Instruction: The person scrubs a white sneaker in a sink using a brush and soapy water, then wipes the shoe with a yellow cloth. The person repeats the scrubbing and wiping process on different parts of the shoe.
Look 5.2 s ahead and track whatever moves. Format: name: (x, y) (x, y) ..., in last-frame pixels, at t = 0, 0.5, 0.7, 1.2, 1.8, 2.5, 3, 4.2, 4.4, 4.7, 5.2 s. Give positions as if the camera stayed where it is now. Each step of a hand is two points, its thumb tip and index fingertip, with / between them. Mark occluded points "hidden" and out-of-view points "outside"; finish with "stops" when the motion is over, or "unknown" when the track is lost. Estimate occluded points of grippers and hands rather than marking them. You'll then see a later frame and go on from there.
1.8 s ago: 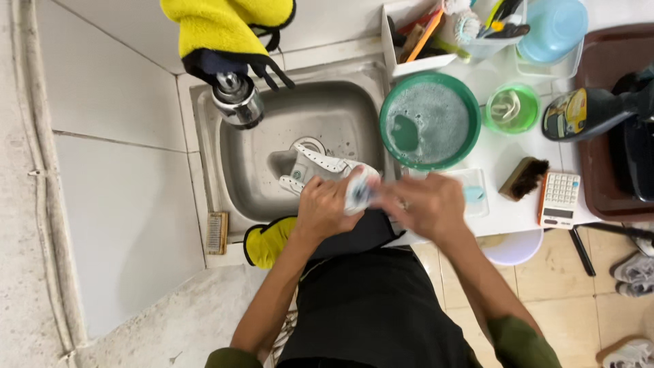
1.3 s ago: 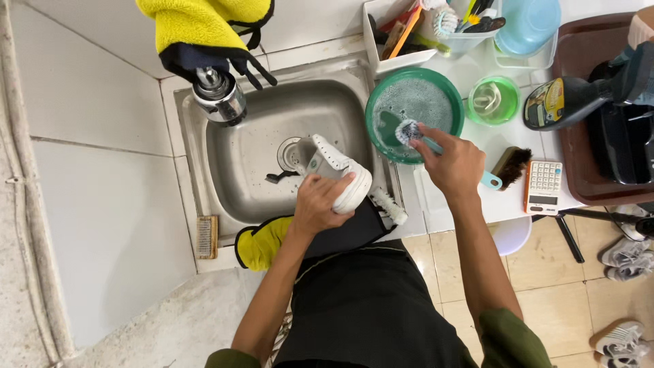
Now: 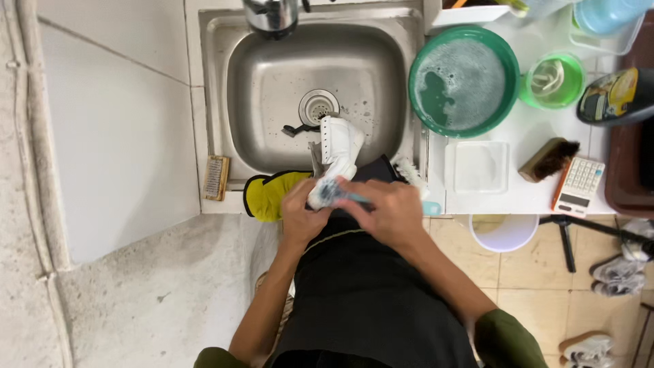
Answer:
white sneaker: (336, 158) (330, 163) (328, 164) (323, 161) (317, 164) (381, 104) (392, 111) (335, 120) (328, 134) (324, 151) (312, 155)
teal-handled scrub brush: (370, 197) (377, 189) (376, 189) (357, 196) (369, 177) (414, 105) (428, 113) (402, 137) (402, 163) (402, 184) (389, 198)
left hand: (337, 194)/(327, 184) (342, 199)/(330, 191) (340, 197)/(329, 191) (322, 207)/(311, 194) (316, 207)/(304, 200) (359, 228)/(348, 168) (408, 128)/(390, 119) (327, 103)/(319, 137) (323, 110)/(318, 141) (319, 123)/(313, 157) (307, 133)/(297, 168)
right hand: (338, 201)/(341, 189) (346, 188)/(349, 174) (348, 190)/(347, 174) (329, 204)/(331, 188) (343, 174)/(350, 169) (397, 105)/(392, 107) (412, 109)/(413, 103) (374, 119)/(368, 113) (374, 136)/(371, 136) (367, 169)/(375, 175) (357, 196)/(358, 190)

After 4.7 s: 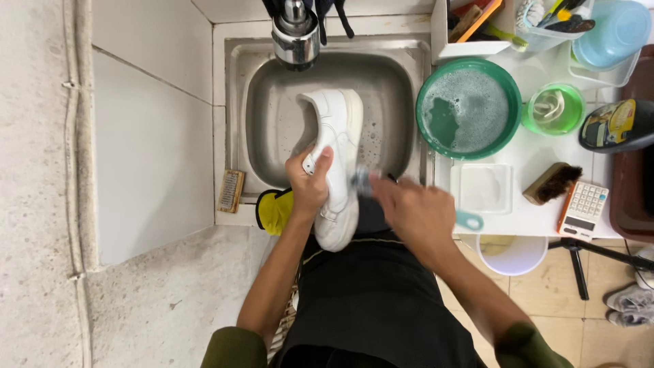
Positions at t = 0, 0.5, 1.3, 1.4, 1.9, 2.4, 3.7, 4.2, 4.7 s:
white sneaker: (335, 166) (325, 168) (342, 176) (354, 172) (361, 139) (378, 144) (318, 157) (333, 156) (347, 145)
teal-handled scrub brush: (409, 198) (396, 212) (409, 182) (434, 152) (460, 137) (462, 141) (379, 180) (399, 173) (463, 159)
left hand: (332, 140)/(325, 171) (321, 148)/(310, 180) (341, 163)/(326, 183) (359, 170)/(342, 187) (358, 141)/(349, 147) (378, 115)/(360, 150) (303, 110)/(310, 137) (325, 123)/(334, 150) (340, 131)/(328, 162)
right hand: (376, 183)/(383, 189) (365, 209)/(366, 203) (384, 179)/(392, 161) (404, 143)/(419, 123) (440, 118)/(452, 89) (440, 128)/(446, 112) (356, 177)/(351, 171) (368, 172)/(364, 162) (445, 151)/(457, 139)

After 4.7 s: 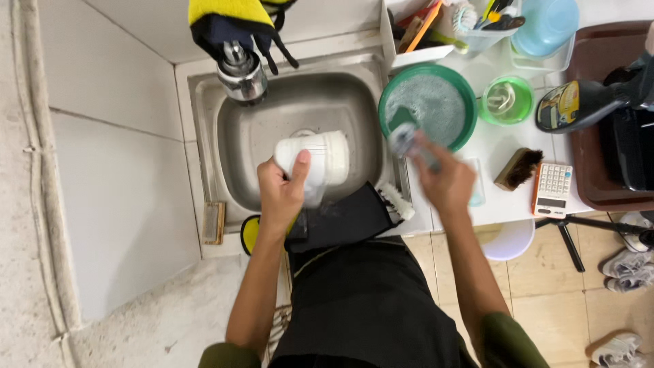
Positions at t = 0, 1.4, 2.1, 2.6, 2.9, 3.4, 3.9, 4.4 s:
white sneaker: (315, 166) (327, 164) (323, 185) (352, 184) (346, 186) (334, 162) (287, 189) (263, 203)
teal-handled scrub brush: (429, 160) (389, 195) (392, 216) (445, 161) (431, 156) (395, 197) (367, 166) (353, 163)
left hand: (305, 154)/(299, 183) (330, 143)/(322, 174) (329, 181)/(313, 205) (344, 184)/(331, 194) (343, 181)/(334, 194) (321, 199)/(305, 220) (270, 196)/(264, 215) (253, 209)/(251, 223)
right hand: (411, 155)/(420, 142) (370, 198)/(373, 194) (365, 220)/(368, 213) (425, 151)/(433, 139) (410, 149)/(419, 140) (367, 199)/(372, 186) (367, 168)/(363, 145) (300, 172)/(295, 155)

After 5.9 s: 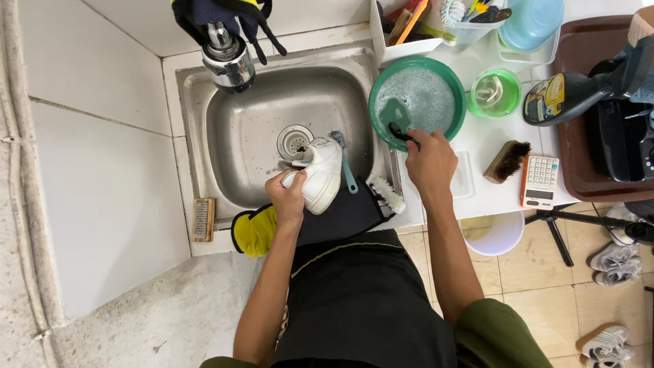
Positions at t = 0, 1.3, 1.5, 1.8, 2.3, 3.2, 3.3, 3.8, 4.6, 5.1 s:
white sneaker: (317, 174) (319, 176) (319, 177) (318, 178) (307, 168) (290, 195) (292, 199) (293, 188) (291, 200) (290, 210)
small black brush: (411, 139) (410, 155) (397, 163) (385, 166) (340, 201) (346, 234) (362, 206) (357, 222) (350, 219) (298, 251)
left hand: (304, 175)/(304, 185) (308, 175)/(306, 189) (308, 175)/(303, 188) (307, 175)/(304, 189) (291, 182)/(283, 209) (287, 190)/(282, 215) (292, 196)/(282, 224) (291, 199)/(274, 222) (283, 212)/(271, 229) (282, 218)/(271, 231)
right hand: (412, 144)/(409, 135) (414, 156)/(412, 150) (399, 160)/(391, 163) (387, 165)/(386, 164) (334, 188)/(325, 183) (340, 202)/(353, 219) (359, 172)/(369, 195) (346, 194)/(363, 222) (363, 182)/(378, 212) (342, 197)/(356, 228)

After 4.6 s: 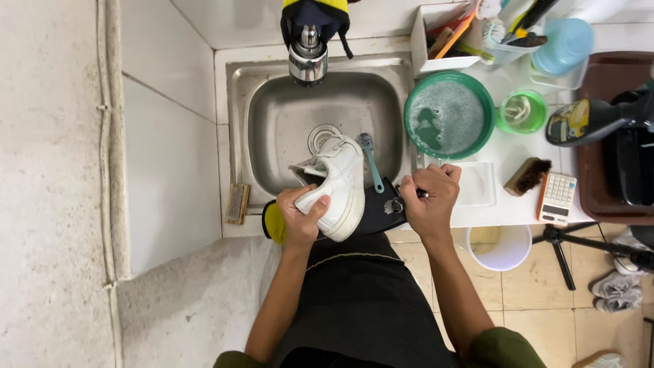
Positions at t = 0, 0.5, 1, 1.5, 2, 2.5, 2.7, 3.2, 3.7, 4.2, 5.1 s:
small black brush: (419, 196) (395, 209) (400, 198) (387, 201) (391, 205) (389, 206) (391, 209) (396, 196) (384, 196) (402, 182) (402, 171)
left hand: (330, 196)/(316, 211) (325, 203)/(312, 215) (316, 201)/(308, 210) (326, 200)/(316, 213) (324, 199)/(312, 214) (325, 203)/(314, 216) (326, 203)/(316, 214) (316, 214)/(307, 217) (318, 209)/(307, 225) (325, 200)/(314, 214) (328, 194)/(312, 215)
right hand: (405, 176)/(416, 205) (385, 188)/(394, 218) (385, 181)/(389, 208) (370, 182)/(379, 212) (377, 185)/(387, 215) (373, 187)/(382, 216) (374, 195)/(381, 218) (381, 182)/(382, 202) (363, 188)/(370, 208) (387, 170)/(396, 193) (386, 161)/(393, 177)

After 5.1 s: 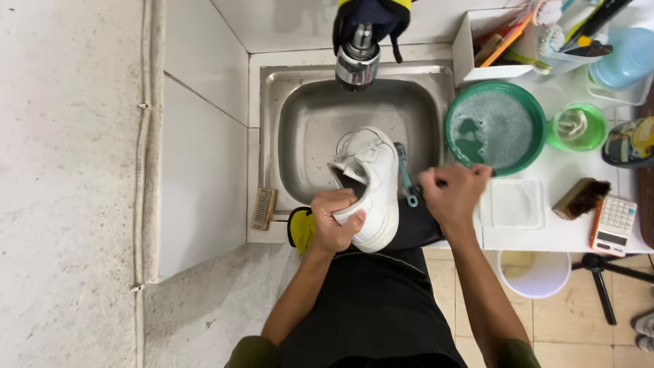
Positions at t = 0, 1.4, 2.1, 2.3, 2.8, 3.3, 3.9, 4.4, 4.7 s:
white sneaker: (371, 188) (383, 183) (389, 173) (392, 169) (371, 183) (388, 164) (373, 180) (363, 190) (370, 199)
small black brush: (446, 184) (479, 186) (449, 182) (428, 170) (430, 168) (431, 165) (412, 183) (435, 181) (479, 174)
left hand: (367, 206)/(347, 227) (374, 189)/(357, 205) (387, 205)/(357, 227) (374, 201)/(350, 222) (340, 216)/(326, 231) (359, 204)/(355, 192) (396, 181)/(373, 187) (375, 177)/(353, 194) (390, 181)/(366, 200)
right hand: (428, 173)/(434, 190) (464, 168)/(461, 192) (434, 162)/(435, 189) (443, 150)/(422, 170) (418, 139)/(389, 160) (403, 178)/(407, 142) (384, 197)/(389, 168) (453, 170)/(419, 174) (455, 153)/(453, 175)

